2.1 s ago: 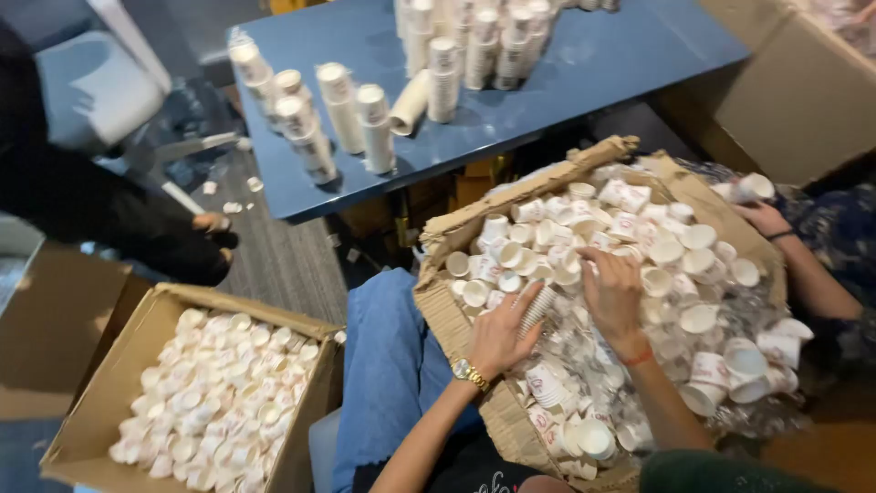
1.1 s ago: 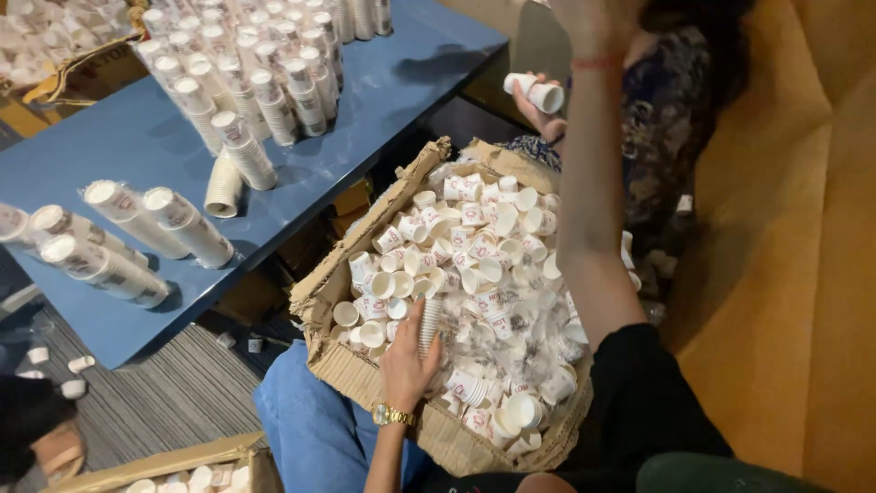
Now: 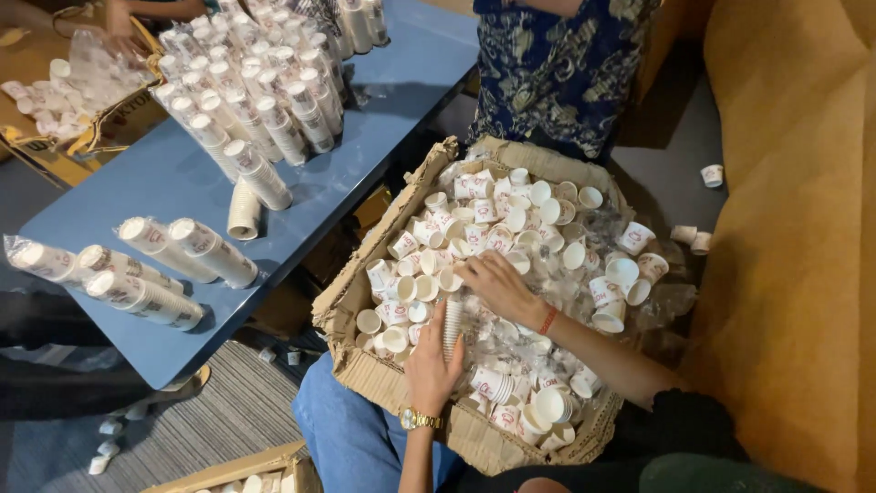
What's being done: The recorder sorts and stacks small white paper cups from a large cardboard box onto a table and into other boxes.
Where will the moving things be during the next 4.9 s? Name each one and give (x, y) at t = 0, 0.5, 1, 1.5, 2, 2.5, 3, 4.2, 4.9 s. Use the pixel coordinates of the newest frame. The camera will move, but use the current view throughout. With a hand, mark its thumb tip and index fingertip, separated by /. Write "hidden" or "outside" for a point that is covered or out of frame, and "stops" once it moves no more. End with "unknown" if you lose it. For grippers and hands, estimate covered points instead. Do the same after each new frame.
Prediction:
stack of white paper cups: (452, 326) (453, 328) (455, 327) (459, 344) (458, 344) (462, 347) (459, 352) (457, 345) (457, 339)
left hand: (460, 339)/(438, 300) (462, 340)/(440, 301) (463, 342)/(441, 303) (466, 354)/(448, 317) (465, 353)/(447, 316) (468, 359)/(452, 322) (466, 360)/(446, 321) (466, 357)/(445, 314) (466, 354)/(442, 309)
right hand: (480, 282)/(456, 267) (462, 292)/(467, 276) (454, 299)/(467, 287) (470, 307)/(477, 301) (481, 303)/(493, 300) (460, 317)/(460, 312) (459, 327)/(459, 319) (457, 332)/(461, 315) (455, 329)/(455, 305)

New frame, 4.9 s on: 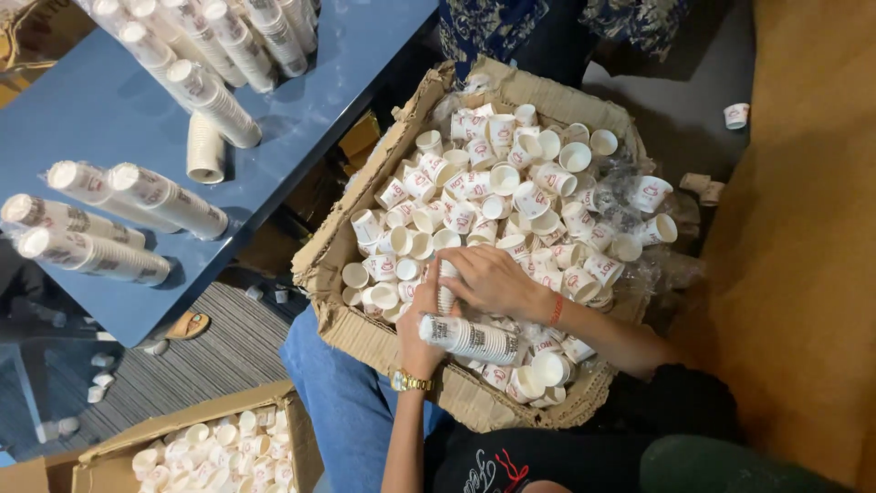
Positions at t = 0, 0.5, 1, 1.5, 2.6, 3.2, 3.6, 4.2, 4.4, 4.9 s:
stack of white paper cups: (446, 289) (445, 289) (444, 291) (445, 299) (448, 309) (450, 309) (457, 290) (437, 292) (441, 285) (435, 285)
small white paper cup: hidden hidden hidden (431, 239) (464, 242) hidden hidden hidden hidden hidden
left hand: (456, 303)/(430, 257) (459, 308)/(429, 260) (460, 309)/(432, 266) (456, 312)/(435, 275) (460, 320)/(437, 276) (461, 326)/(434, 280) (467, 315)/(440, 261) (453, 303)/(415, 265) (457, 298)/(419, 263) (453, 297)/(406, 265)
right hand: (444, 280)/(444, 254) (442, 284)/(437, 251) (448, 273)/(435, 246) (441, 260)/(435, 237) (459, 259)/(453, 232) (462, 288)/(459, 284) (469, 286)/(461, 257) (488, 277)/(477, 257) (480, 292)/(479, 280) (483, 298)/(477, 281)

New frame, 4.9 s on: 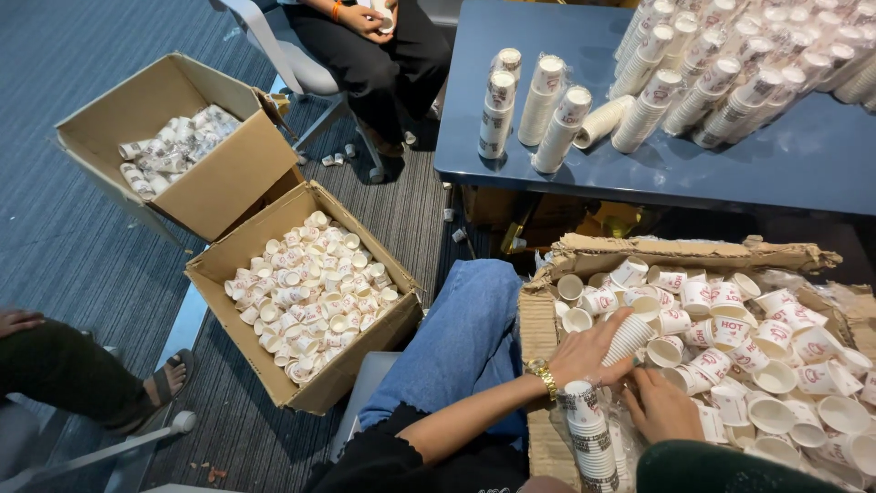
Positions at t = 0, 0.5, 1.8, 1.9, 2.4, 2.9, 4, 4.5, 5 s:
stack of white paper cups: (627, 340) (625, 351) (622, 348) (619, 344) (611, 342) (615, 359) (622, 364) (609, 356) (597, 320)
left hand: (628, 362)/(627, 305) (626, 369)/(627, 312) (624, 364)/(634, 313) (621, 362)/(629, 311) (614, 358)/(626, 309) (608, 375)/(634, 332) (612, 381)/(644, 345) (608, 373)/(627, 333) (603, 340)/(602, 290)
right hand: (626, 392)/(635, 378) (621, 399)/(634, 389) (629, 382)/(655, 383) (640, 386)/(669, 394) (668, 377)/(703, 345) (641, 379)/(673, 363) (647, 372)/(642, 368) (621, 375)/(649, 346) (706, 382)/(708, 379)

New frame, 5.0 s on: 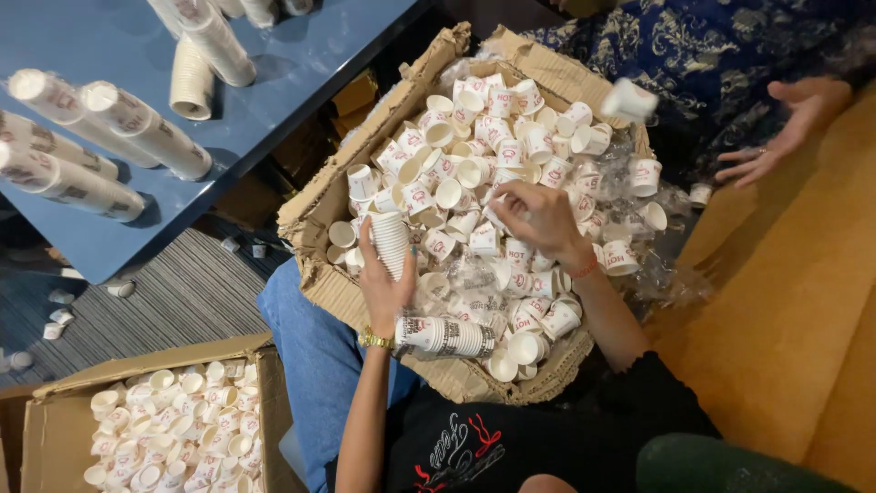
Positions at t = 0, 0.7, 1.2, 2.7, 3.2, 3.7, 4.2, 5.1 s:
stack of white paper cups: (391, 244) (390, 254) (386, 255) (105, 179) (101, 177) (115, 175) (121, 163) (121, 163)
clear plastic sleeve: hidden (465, 240) (486, 167) (474, 174) (468, 178) (466, 178) (482, 190) (472, 198)
left hand: (412, 251)/(369, 218) (405, 262)/(356, 230) (406, 265)/(355, 231) (89, 208)/(200, 220) (109, 216)/(204, 217) (124, 214)/(211, 210) (277, 253)/(291, 266) (395, 267)/(386, 244)
right hand: (493, 203)/(495, 196) (471, 229)/(477, 221) (497, 201)/(494, 192) (490, 202)/(484, 195) (489, 209)/(482, 202) (485, 207)/(478, 200) (485, 214)/(489, 211) (471, 219)/(477, 208)

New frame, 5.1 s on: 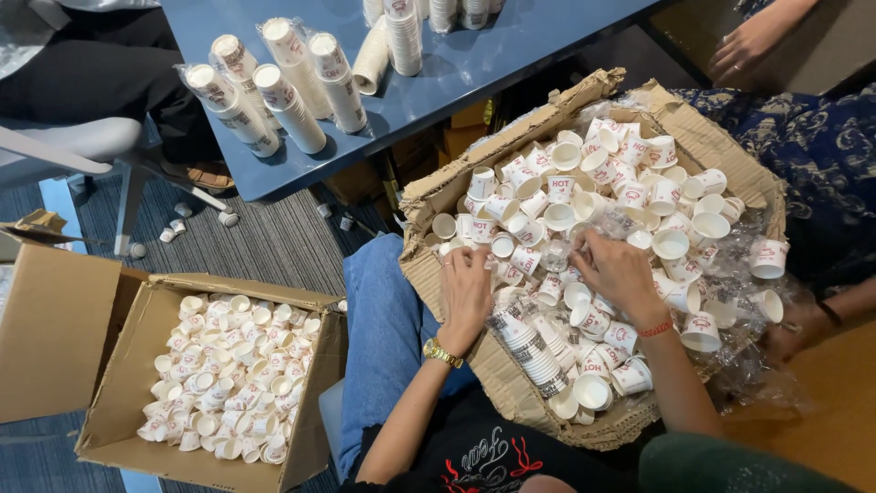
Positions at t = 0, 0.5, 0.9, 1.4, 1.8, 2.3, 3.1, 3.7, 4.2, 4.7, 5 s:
clear plastic sleeve: (582, 236) (579, 235) (585, 233) (608, 234) (581, 237) (579, 240) (581, 242) (576, 240) stops
small white paper cup: hidden hidden hidden hidden hidden (509, 250) (505, 264) (487, 269) (453, 236) (465, 235) (469, 231)
left hand: (487, 274)/(487, 250) (485, 279)/(491, 260) (497, 272)/(495, 261) (491, 286)/(503, 249) (496, 278)/(500, 249) (490, 275)/(491, 244) (499, 278)/(492, 244) (502, 286)/(510, 268) (451, 263)/(460, 243) (466, 277)/(481, 248) (471, 268)/(469, 256)
right hand: (573, 255)/(583, 247) (573, 255)/(583, 247) (574, 256)/(584, 248) (586, 259)/(595, 250) (586, 262)/(595, 233) (585, 260)/(593, 233) stops

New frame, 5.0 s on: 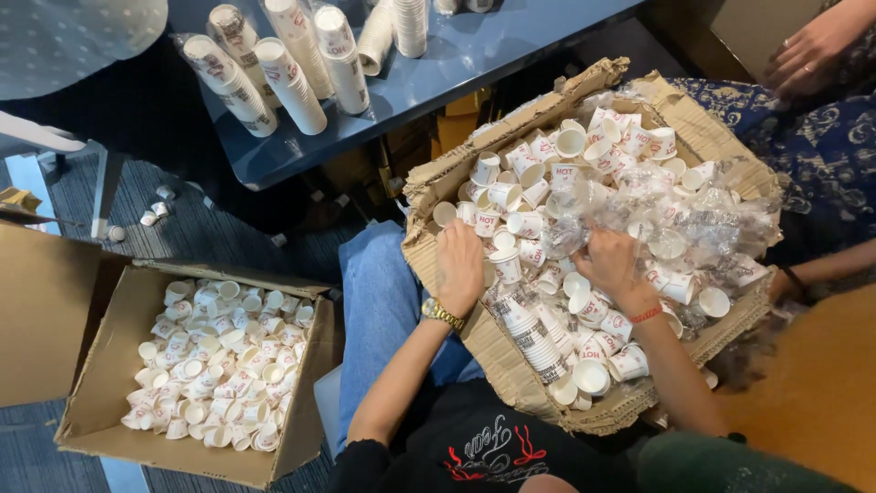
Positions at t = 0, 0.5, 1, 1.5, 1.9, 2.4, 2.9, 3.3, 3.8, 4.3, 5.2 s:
stack of white paper cups: (292, 88) (305, 82) (291, 65) (316, 82) stops
clear plastic sleeve: (568, 229) (561, 252) (560, 249) (558, 243) (547, 244) (529, 251) (519, 251) (497, 269) (465, 275) (448, 215) (318, 8)
left hand: (468, 248)/(468, 237) (327, 65)/(280, 54) (311, 67)/(266, 55) (393, 179)/(370, 165) (482, 247)/(470, 221) (487, 278)/(505, 259) (465, 287)/(484, 269) (406, 280)/(442, 271) (421, 240)/(434, 227) (384, 225)/(383, 220) (268, 62)/(276, 49)
right hand: (566, 248)/(588, 215) (574, 276)/(579, 270) (569, 270)/(573, 266) (574, 264)/(583, 260) (561, 274)/(559, 262) (533, 288)/(539, 263) (555, 254)/(557, 239) (538, 243)/(537, 229) (445, 240)/(441, 249) (413, 208)/(407, 207) (317, 33)/(325, 8)

